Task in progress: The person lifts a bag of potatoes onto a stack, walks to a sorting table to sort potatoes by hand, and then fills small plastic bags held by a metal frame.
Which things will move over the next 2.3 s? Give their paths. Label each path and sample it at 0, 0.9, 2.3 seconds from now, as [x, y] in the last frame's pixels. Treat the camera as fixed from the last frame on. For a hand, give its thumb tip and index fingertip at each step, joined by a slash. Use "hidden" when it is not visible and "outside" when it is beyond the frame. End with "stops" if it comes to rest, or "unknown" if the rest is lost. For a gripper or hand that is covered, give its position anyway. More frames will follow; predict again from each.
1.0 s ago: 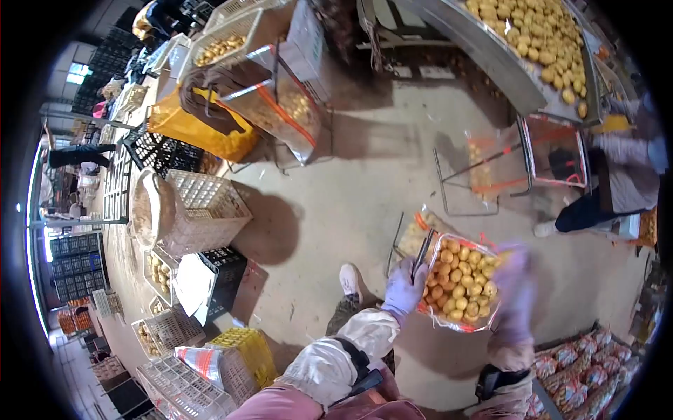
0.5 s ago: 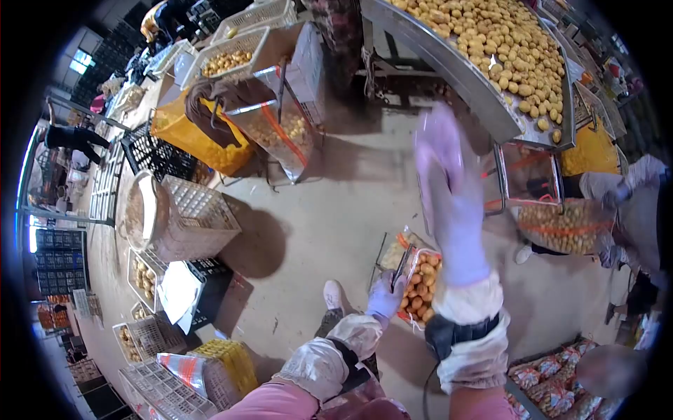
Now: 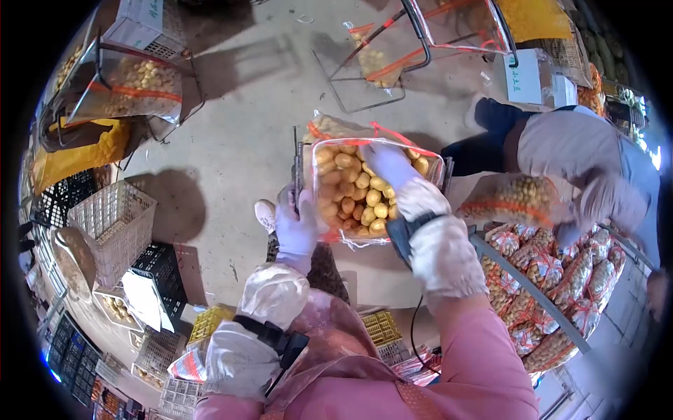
right hand: [362, 144]/[366, 137] [328, 209]/[332, 192] [333, 221]/[342, 200]

